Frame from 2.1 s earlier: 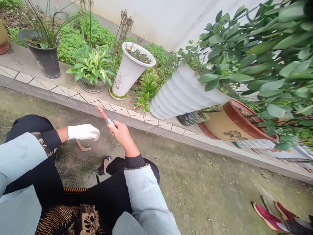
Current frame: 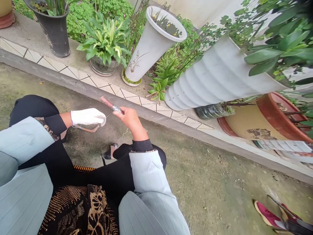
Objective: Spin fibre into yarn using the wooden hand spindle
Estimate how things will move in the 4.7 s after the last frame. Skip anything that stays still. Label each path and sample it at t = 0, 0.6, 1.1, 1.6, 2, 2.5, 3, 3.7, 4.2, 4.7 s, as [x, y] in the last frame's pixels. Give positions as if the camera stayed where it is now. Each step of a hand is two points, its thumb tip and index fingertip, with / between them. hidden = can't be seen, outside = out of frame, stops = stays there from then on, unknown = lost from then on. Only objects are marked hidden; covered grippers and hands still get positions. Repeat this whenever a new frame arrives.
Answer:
straight wooden stick wound with grey yarn: [121, 112] [124, 115] [122, 120] [125, 111] [118, 118] [124, 117] [119, 124] [118, 127] [121, 119] [119, 121]
right hand: [112, 112]/[116, 115] [117, 114]/[117, 119] [111, 121]/[116, 123] [119, 108]/[122, 114] [109, 118]/[114, 120] [124, 114]/[117, 116] [109, 123]/[115, 126] [114, 129]/[116, 131] [113, 119]/[119, 122] [115, 122]/[114, 124]

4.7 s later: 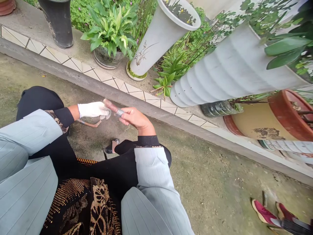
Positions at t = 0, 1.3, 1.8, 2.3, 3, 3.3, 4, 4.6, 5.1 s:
straight wooden stick wound with grey yarn: [123, 116] [132, 105] [122, 125] [129, 109] [122, 128] [130, 113] [123, 124] [133, 107] [122, 121]
right hand: [119, 116]/[118, 118] [126, 103]/[127, 109] [114, 127]/[119, 129] [125, 106]/[124, 110] [113, 130]/[120, 131] [129, 112]/[122, 114] [113, 125]/[120, 126] [132, 98]/[127, 105] [112, 123]/[118, 125]

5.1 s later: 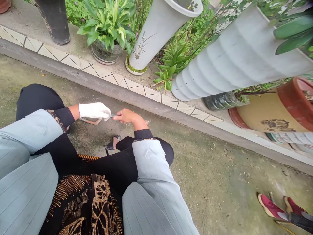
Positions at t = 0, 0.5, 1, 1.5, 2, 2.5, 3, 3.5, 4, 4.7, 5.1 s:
straight wooden stick wound with grey yarn: [122, 117] [115, 120] [127, 110] [125, 108] [124, 113] [129, 105] [124, 116] [121, 119] [124, 109] [131, 101] [125, 111]
hooked wooden spindle: [91, 122] [90, 122] [92, 122] [91, 122] [91, 122] [92, 122] [93, 123] [92, 123] [93, 123] [97, 124] [95, 131]
left hand: [109, 119]/[105, 122] [109, 111]/[106, 112] [109, 121]/[106, 125] [110, 112]/[107, 116] unknown
right hand: [112, 119]/[119, 121] [110, 123]/[117, 124] [119, 109]/[124, 112] [120, 108]/[121, 113] [114, 114]/[120, 116] [123, 104]/[121, 109] [112, 116]/[119, 118] [117, 121]/[122, 122] [115, 107]/[121, 112] [130, 92]/[126, 100] [117, 110]/[122, 114]

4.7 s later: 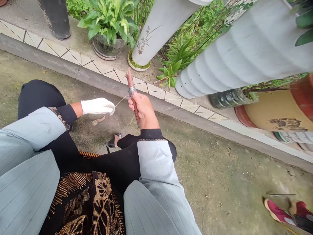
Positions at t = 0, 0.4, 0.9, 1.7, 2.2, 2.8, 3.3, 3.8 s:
straight wooden stick wound with grey yarn: [134, 98] [127, 108] [122, 114] [118, 120] [128, 103] [125, 110] [126, 108] [118, 122]
hooked wooden spindle: [98, 121] [96, 129] [96, 129] [90, 130] [96, 120] [97, 119] [92, 119] [89, 119]
left hand: [113, 111]/[110, 114] [109, 111]/[106, 114] [112, 110]/[110, 112] [110, 112]/[107, 114] [111, 113]/[107, 116] [114, 108]/[113, 112] [113, 119]/[109, 123] [110, 112]/[107, 115]
right hand: [132, 88]/[129, 97] [119, 107]/[124, 111] [118, 115]/[121, 117] [113, 124]/[118, 125] [121, 100]/[125, 106] [123, 110]/[121, 113] [118, 107]/[124, 111] [113, 125]/[119, 125]

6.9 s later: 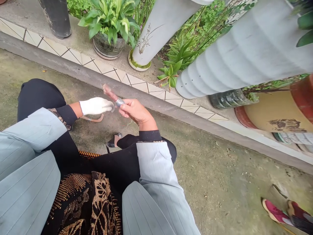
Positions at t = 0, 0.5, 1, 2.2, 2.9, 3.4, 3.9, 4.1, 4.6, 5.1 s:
straight wooden stick wound with grey yarn: [123, 106] [128, 112] [119, 108] [132, 102] [126, 104] [124, 117] [133, 98] [139, 97] [121, 118] [125, 104]
hooked wooden spindle: [92, 119] [96, 126] [90, 127] [92, 122] [93, 121] [95, 128] [91, 121] [95, 120] [93, 121] [91, 121]
left hand: [110, 109]/[110, 110] [109, 110]/[108, 112] [110, 109]/[110, 110] [111, 114]/[109, 115] [111, 110]/[110, 113] [106, 115]/[105, 116] [111, 111]/[111, 113] [111, 114]/[109, 115] [108, 103]/[108, 104] [110, 113]/[109, 115]
right hand: [118, 107]/[118, 110] [118, 114]/[123, 115] [112, 109]/[117, 112] [127, 98]/[129, 104] [122, 102]/[122, 107] [116, 119]/[120, 120] [129, 95]/[126, 101] [134, 88]/[132, 97] [113, 121]/[116, 122] [119, 103]/[123, 108]

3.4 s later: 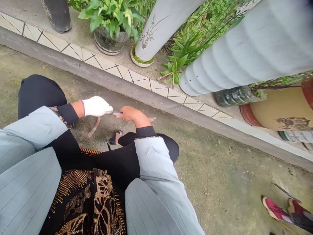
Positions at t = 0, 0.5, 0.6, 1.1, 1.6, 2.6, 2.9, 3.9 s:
straight wooden stick wound with grey yarn: [126, 115] [135, 95] [142, 93] [123, 116] [127, 101] [122, 108] [133, 98] [130, 99]
hooked wooden spindle: [96, 125] [92, 118] [96, 118] [94, 119] [92, 118] [92, 119] [102, 124] [101, 127]
left hand: [108, 112]/[106, 114] [113, 108]/[112, 111] [112, 111]/[110, 113] [109, 100]/[109, 102] [111, 110]/[111, 112] [111, 105]/[108, 109] [113, 116]/[111, 118] [112, 111]/[110, 112]
right hand: [117, 117]/[122, 118] [131, 92]/[128, 98] [136, 85]/[135, 94] [114, 118]/[118, 120] [120, 100]/[125, 105] [116, 113]/[121, 114] [126, 95]/[129, 101] [122, 96]/[125, 102]

